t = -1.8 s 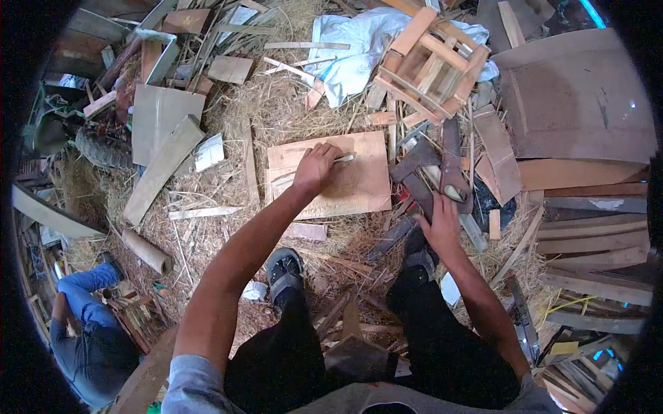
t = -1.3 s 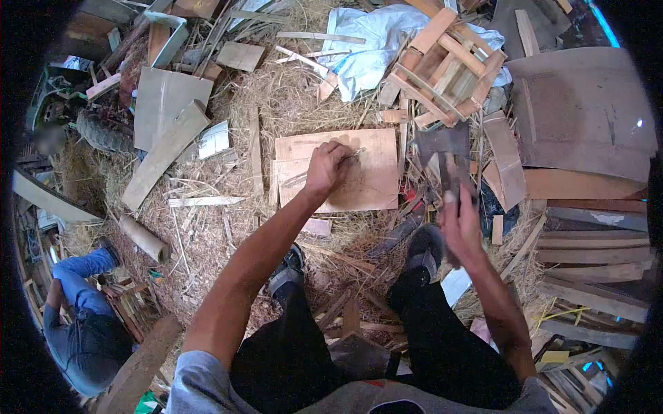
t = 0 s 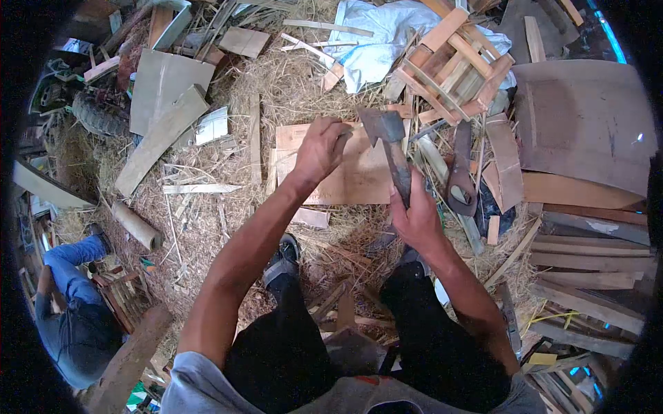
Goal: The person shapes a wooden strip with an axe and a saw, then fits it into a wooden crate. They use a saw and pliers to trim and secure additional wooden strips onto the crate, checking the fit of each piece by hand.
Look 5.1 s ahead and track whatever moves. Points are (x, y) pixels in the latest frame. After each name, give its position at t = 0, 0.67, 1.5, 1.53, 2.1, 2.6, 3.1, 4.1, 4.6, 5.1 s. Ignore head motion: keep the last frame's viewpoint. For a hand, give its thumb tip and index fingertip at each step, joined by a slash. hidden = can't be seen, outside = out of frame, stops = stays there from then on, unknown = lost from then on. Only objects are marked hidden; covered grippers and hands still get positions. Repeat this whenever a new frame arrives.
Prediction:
axe with dark handle: (397, 166) (409, 160) (389, 172) (389, 172) (398, 173) (386, 178) (389, 178) (418, 161) (387, 179) (404, 202)
thin pale wooden strip: (317, 147) (326, 157) (327, 162) stops
left hand: (346, 138)/(348, 126) (342, 156)/(345, 146) (345, 160)/(347, 149) (345, 161)/(348, 149) (344, 160)/(343, 152) stops
right hand: (394, 194)/(405, 165) (401, 183)/(411, 159) (388, 195)/(395, 172) (388, 195)/(396, 172) (394, 195)/(402, 179) (384, 200)/(390, 178) (384, 199)/(393, 183) (396, 185)/(403, 168) (381, 197)/(388, 184) (388, 216)/(393, 202)

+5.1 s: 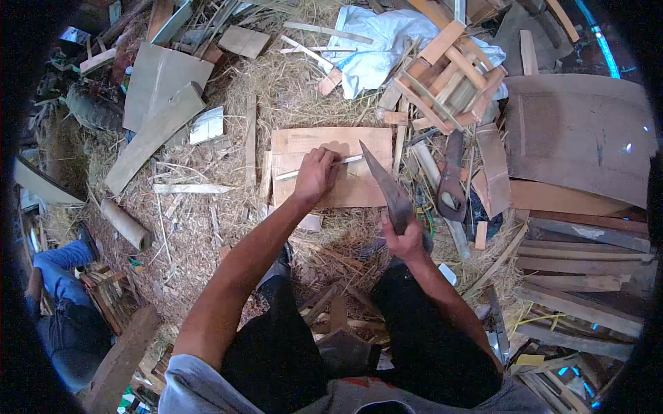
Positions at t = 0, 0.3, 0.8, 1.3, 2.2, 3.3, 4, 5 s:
axe with dark handle: (398, 207) (394, 209) (385, 172) (398, 175) (380, 179) (384, 171) (379, 169) (379, 170)
thin pale wooden strip: (319, 167) (311, 161) (287, 158) (319, 154) stops
left hand: (339, 166)/(338, 158) (325, 160)/(329, 145) (300, 153)/(301, 141) (341, 155)/(345, 141) (339, 154)/(344, 140) (336, 157)/(340, 145) stops
right hand: (382, 220)/(387, 206) (382, 220)/(391, 195) (360, 161)/(361, 162) (390, 198)/(398, 187) (379, 197)/(387, 184) (376, 191)/(384, 184) stops

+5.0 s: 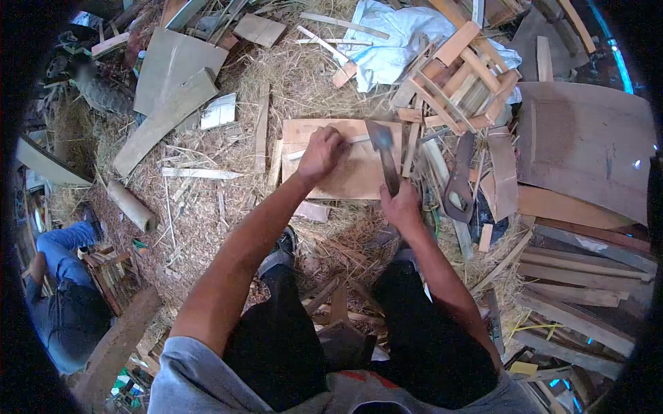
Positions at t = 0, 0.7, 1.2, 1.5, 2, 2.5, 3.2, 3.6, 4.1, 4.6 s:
axe with dark handle: (388, 166) (389, 167) (390, 163) (438, 141) (409, 145) (394, 149) (410, 162) (398, 163) (389, 182) (395, 194)
thin pale wooden strip: (330, 145) (330, 148) (326, 147) (326, 147) (324, 147) (318, 148) (329, 155) (330, 156) (333, 134) (410, 113)
left hand: (348, 147)/(346, 139) (347, 152)/(344, 146) (344, 146)/(342, 139) (343, 148)/(340, 141) (338, 148)/(337, 140) (339, 149)/(334, 140) (344, 153)/(347, 144) (346, 155)/(349, 144) (326, 99)/(333, 107) (392, 92)/(392, 99)
right hand: (383, 188)/(391, 183) (380, 191)/(386, 181) (384, 181)/(389, 181) (410, 161)/(410, 164) (392, 171)/(396, 174) (383, 177)/(390, 179) (395, 183)/(400, 195) (389, 182)/(395, 190) (406, 203)/(414, 181) (452, 153)/(443, 150)

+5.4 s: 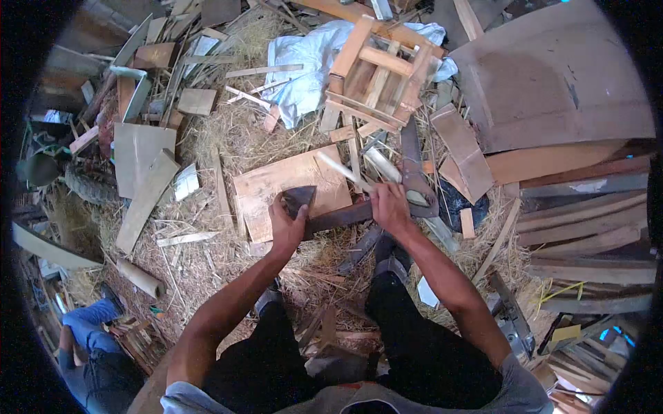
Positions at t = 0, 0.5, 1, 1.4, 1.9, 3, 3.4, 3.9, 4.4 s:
axe with dark handle: (326, 216) (394, 204) (448, 189) stops
thin pale wooden strip: (350, 174) (456, 154) (497, 127) (420, 55) (343, 84) (259, 195) (263, 187) (261, 188) (267, 182)
slatted wooden crate: (379, 75) (379, 75) (379, 75) (380, 76) (311, 104) (271, 201) (276, 199) stops
left hand: (301, 207)/(281, 193) (377, 187)/(361, 162) (421, 158)/(424, 145) (342, 64)/(339, 69) (258, 151)/(260, 135) (203, 213)/(210, 208) (213, 209)/(216, 206) (206, 208)/(214, 208) (203, 207)/(225, 203)
right hand: (373, 193)/(377, 188) (457, 191)/(463, 189) (495, 162)/(498, 160) (429, 81)/(425, 89) (368, 129)/(363, 140) (298, 181)/(302, 175) (322, 166)/(319, 156) (322, 166)/(320, 162) (322, 169)/(322, 165)

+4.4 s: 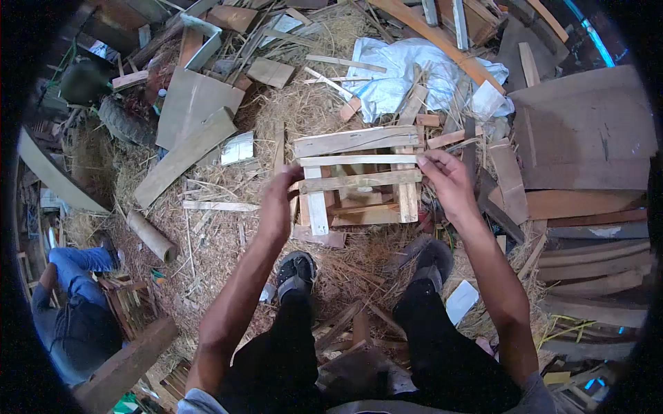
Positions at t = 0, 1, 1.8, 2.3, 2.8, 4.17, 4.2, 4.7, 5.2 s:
thin pale wooden strip: (359, 159) (344, 179) (323, 177) (326, 175) (326, 176) (326, 178) (327, 178) (327, 177) (339, 159)
slatted wooden crate: (358, 180) (326, 194) (325, 193) (328, 193) (328, 193) (327, 194) (327, 194) (328, 193) (339, 179)
left hand: (283, 166)/(304, 170) (270, 211)/(269, 205) (265, 190)/(268, 186) (265, 186)/(269, 185) (267, 184)/(269, 185) (267, 183)/(271, 185) (268, 183)/(271, 186) (267, 180)/(274, 179) (278, 166)/(283, 165)
right hand: (420, 160)/(416, 157) (409, 174)/(405, 170) (384, 166)/(382, 163) (389, 171)/(388, 168) (387, 169)/(387, 172) (389, 176)/(388, 175) (389, 176)/(388, 175) (388, 175)/(388, 172) (405, 159)/(402, 153)

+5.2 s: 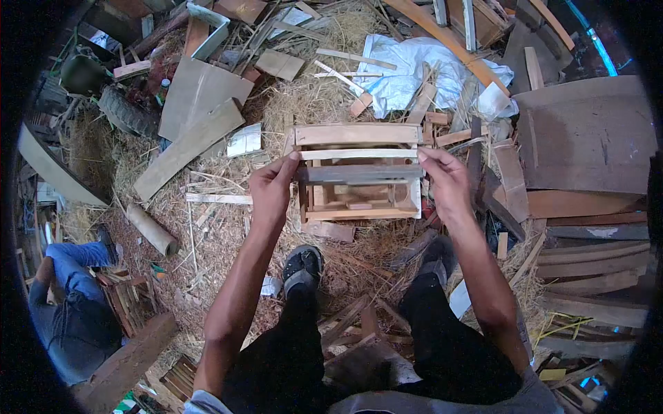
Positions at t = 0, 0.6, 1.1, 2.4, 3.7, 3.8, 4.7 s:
thin pale wooden strip: (358, 153) (361, 152) (361, 142) (361, 146) (360, 143) (360, 143) (367, 164)
right hand: (422, 155)/(419, 149) (419, 155)/(416, 149) (418, 145)/(415, 143) (418, 144)/(419, 147) (418, 142)/(418, 145) (418, 143)/(418, 146) (424, 166)/(424, 168)

